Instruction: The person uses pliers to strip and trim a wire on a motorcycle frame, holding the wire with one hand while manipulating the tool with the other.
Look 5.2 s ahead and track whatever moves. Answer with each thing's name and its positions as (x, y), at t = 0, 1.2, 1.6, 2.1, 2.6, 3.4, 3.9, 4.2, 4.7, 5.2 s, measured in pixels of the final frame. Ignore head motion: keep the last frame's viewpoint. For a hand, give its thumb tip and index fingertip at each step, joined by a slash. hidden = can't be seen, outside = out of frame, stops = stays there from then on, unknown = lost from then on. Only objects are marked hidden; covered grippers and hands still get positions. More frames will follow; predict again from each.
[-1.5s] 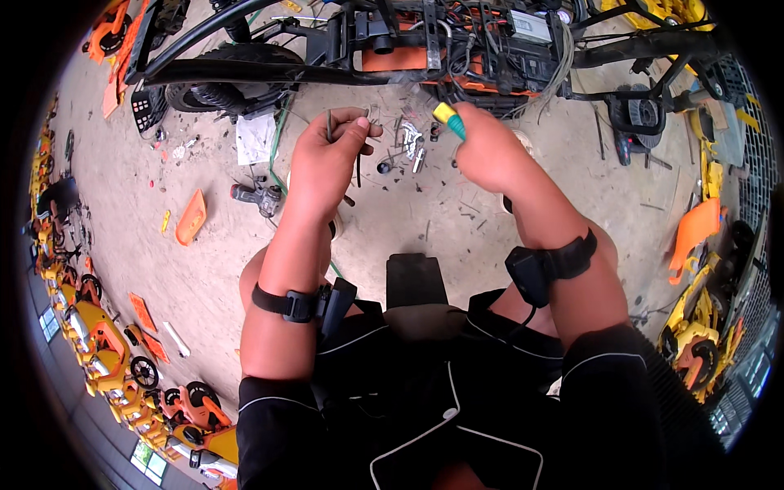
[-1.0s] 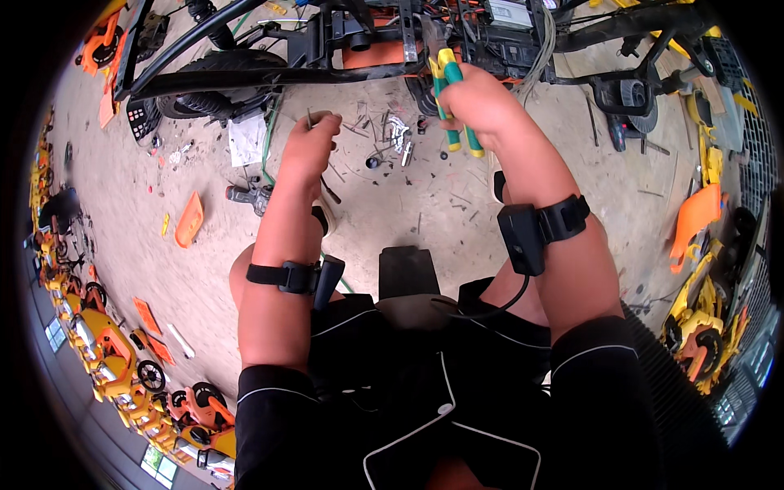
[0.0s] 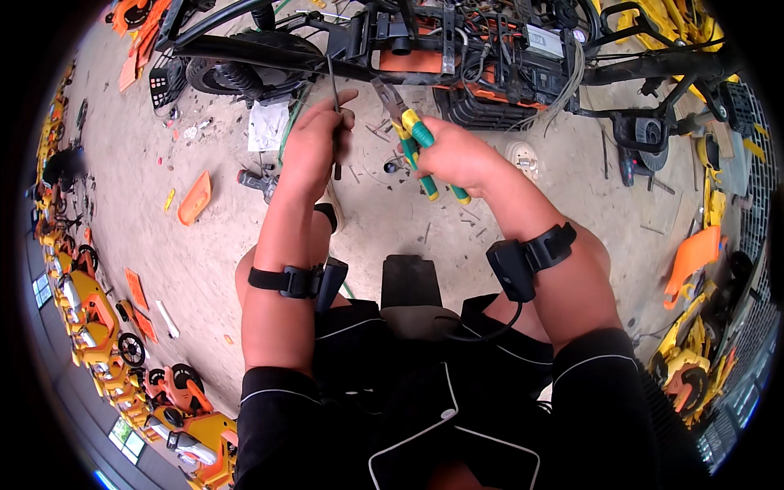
green and yellow pliers: (413, 131) (397, 129) (408, 110) (399, 128) (380, 170) (388, 152) (403, 109) (467, 91) (398, 176) (402, 185)
short black wire: (337, 116) (372, 109) (366, 97) (365, 115) (337, 161) (366, 117) (372, 95) (310, 91) (354, 126) (357, 107)
left hand: (335, 100)/(351, 95) (369, 116)/(356, 117) (331, 83)/(354, 89) (345, 116)/(351, 98) (329, 190)/(367, 115) (341, 153)/(357, 113) (352, 115)/(365, 125) (316, 96)/(331, 99) (362, 126)/(372, 132) (364, 109)/(377, 119)
right hand: (416, 166)/(403, 146) (423, 160)/(399, 124) (406, 147)/(402, 110) (395, 159)/(398, 143) (376, 196)/(369, 188) (397, 172)/(400, 143) (418, 114)/(427, 102) (455, 108)/(463, 91) (420, 201)/(389, 165) (431, 223)/(403, 178)

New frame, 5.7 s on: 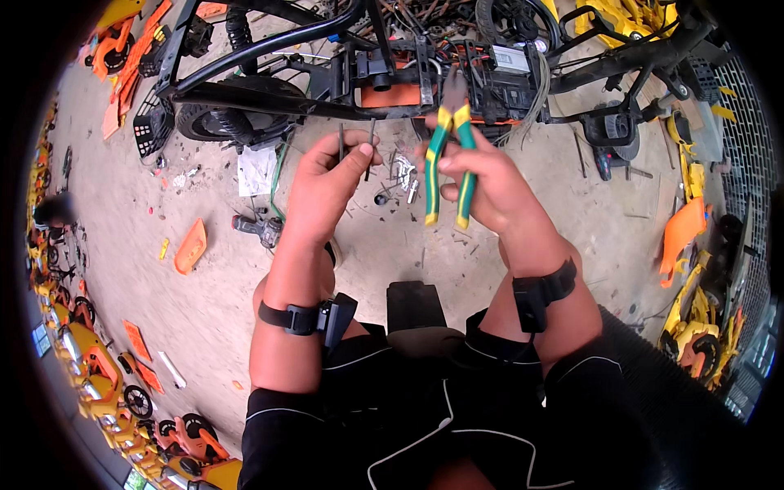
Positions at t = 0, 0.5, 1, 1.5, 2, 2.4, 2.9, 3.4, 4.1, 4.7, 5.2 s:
green and yellow pliers: (452, 135) (426, 147) (417, 145) (415, 139) (414, 137) (414, 137) (416, 140) (411, 150) (417, 155) (441, 149) (411, 151)
short black wire: (355, 146) (363, 140) (367, 135) (369, 134) (371, 133) (367, 136) (368, 137) (361, 137) (359, 132) (324, 136) (342, 138)
left hand: (368, 143)/(374, 138) (395, 135)/(394, 128) (400, 131)/(397, 112) (399, 130)/(395, 110) (396, 130)/(390, 107) (391, 131)/(386, 105) (393, 133)/(383, 121) (383, 140)/(377, 140) (372, 140)/(365, 138) (347, 131)/(346, 128) (372, 132)/(369, 124)
right hand: (445, 162)/(427, 124) (425, 200)/(412, 165) (413, 197)/(403, 162) (415, 189)/(404, 146) (419, 181)/(407, 137) (406, 178)/(407, 139) (411, 176)/(414, 156) (411, 176)/(413, 164) (414, 186)/(412, 179) (433, 172)/(428, 160) (412, 187)/(400, 162)

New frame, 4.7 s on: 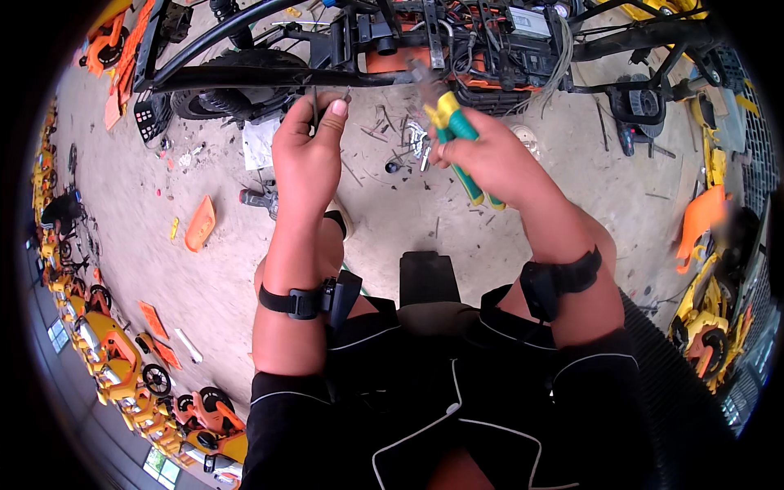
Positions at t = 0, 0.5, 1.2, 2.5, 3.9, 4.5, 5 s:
green and yellow pliers: (450, 119) (416, 121) (415, 122) (405, 125) (428, 101) (440, 96) (431, 112)
short black wire: (316, 110) (335, 111) (352, 112) (343, 109) (355, 100) (330, 99) (336, 102)
left hand: (341, 102)/(341, 99) (368, 103)/(365, 94) (381, 102)/(376, 98) (380, 104)/(375, 107) (389, 96)/(384, 102) (359, 87)/(362, 91) (363, 89)/(366, 88)
right hand: (440, 144)/(435, 131) (417, 161)/(404, 134) (415, 159)/(407, 135) (404, 156)/(407, 127) (428, 130)/(432, 111) (438, 123)/(448, 110) (442, 149)/(436, 123)

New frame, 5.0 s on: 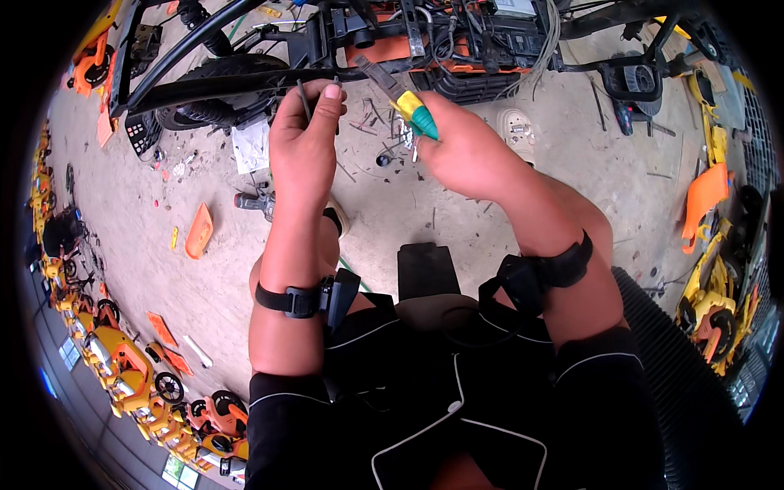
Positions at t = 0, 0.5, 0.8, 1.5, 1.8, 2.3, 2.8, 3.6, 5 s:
green and yellow pliers: (408, 104) (398, 106) (395, 109) (392, 114) (391, 115) (409, 94) (427, 86) (394, 114) (420, 101)
short black wire: (306, 104) (321, 104) (320, 106) (320, 108) (319, 108) (322, 112) (306, 111) (319, 110) (306, 109)
left hand: (332, 88)/(337, 86) (352, 90)/(357, 88) (355, 91)/(358, 92) (359, 96)/(356, 96) (357, 100)/(354, 101) (358, 104)/(353, 108) (336, 97)/(342, 96) (357, 98)/(355, 98) (336, 97)/(333, 95)
right hand: (421, 142)/(415, 115) (408, 140)/(399, 105) (405, 144)/(395, 112) (399, 150)/(389, 114) (399, 150)/(395, 119) (399, 122)/(413, 103) (422, 114)/(430, 88) (388, 147)/(393, 119) (426, 126)/(424, 91)

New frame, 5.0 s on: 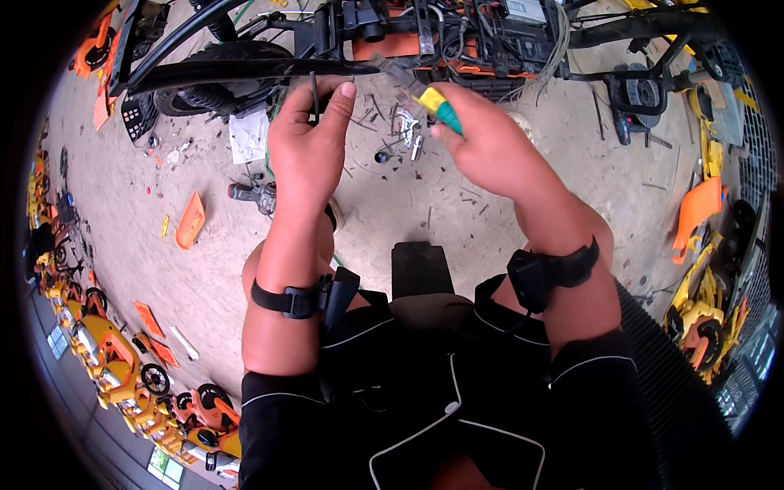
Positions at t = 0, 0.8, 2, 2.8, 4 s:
green and yellow pliers: (431, 99) (403, 108) (418, 100) (407, 109) (407, 111)
short black wire: (315, 99) (330, 97) stops
left hand: (348, 89)/(343, 87) (368, 90)/(364, 91) (364, 88)/(366, 85) (367, 90)/(362, 92) (360, 86)/(363, 96)
right hand: (436, 125)/(436, 89) (399, 143)/(402, 108) (413, 126)/(416, 77) (399, 141)/(402, 99) (396, 146)/(393, 114)

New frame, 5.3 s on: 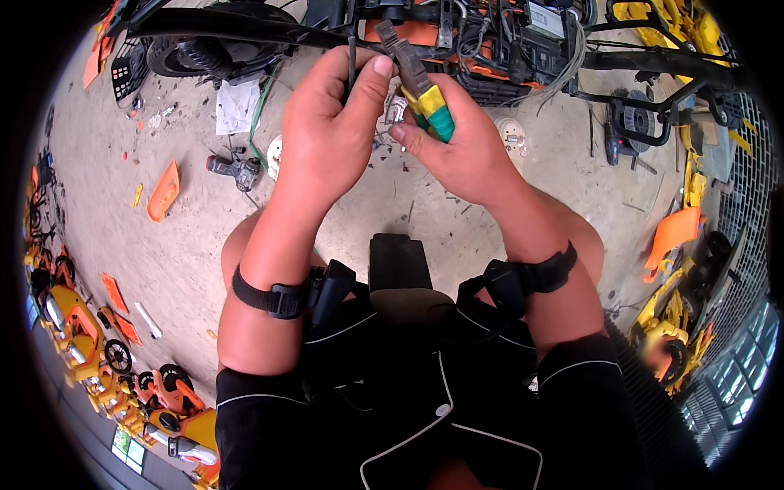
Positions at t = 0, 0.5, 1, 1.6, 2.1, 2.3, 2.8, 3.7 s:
green and yellow pliers: (428, 102) (545, 64) (440, 109) (443, 112) (441, 111) (442, 109) (445, 108) (550, 71)
short black wire: (352, 71) (324, 88) (351, 87) (359, 78) (358, 76) (360, 75) (355, 76) (317, 92)
left hand: (387, 66)/(389, 70) (365, 79)/(371, 87) (396, 84)/(393, 79) (409, 76)/(401, 75) (404, 75)/(396, 81) (404, 76)/(395, 83) (399, 78)/(391, 90) (371, 89)/(366, 100)
right hand: (392, 133)/(406, 89) (516, 46)/(515, 35) (419, 138)/(425, 113) (421, 139)/(430, 113) (423, 135)/(433, 105) (426, 133)/(436, 100) (423, 130)/(440, 103) (520, 66)/(534, 66)

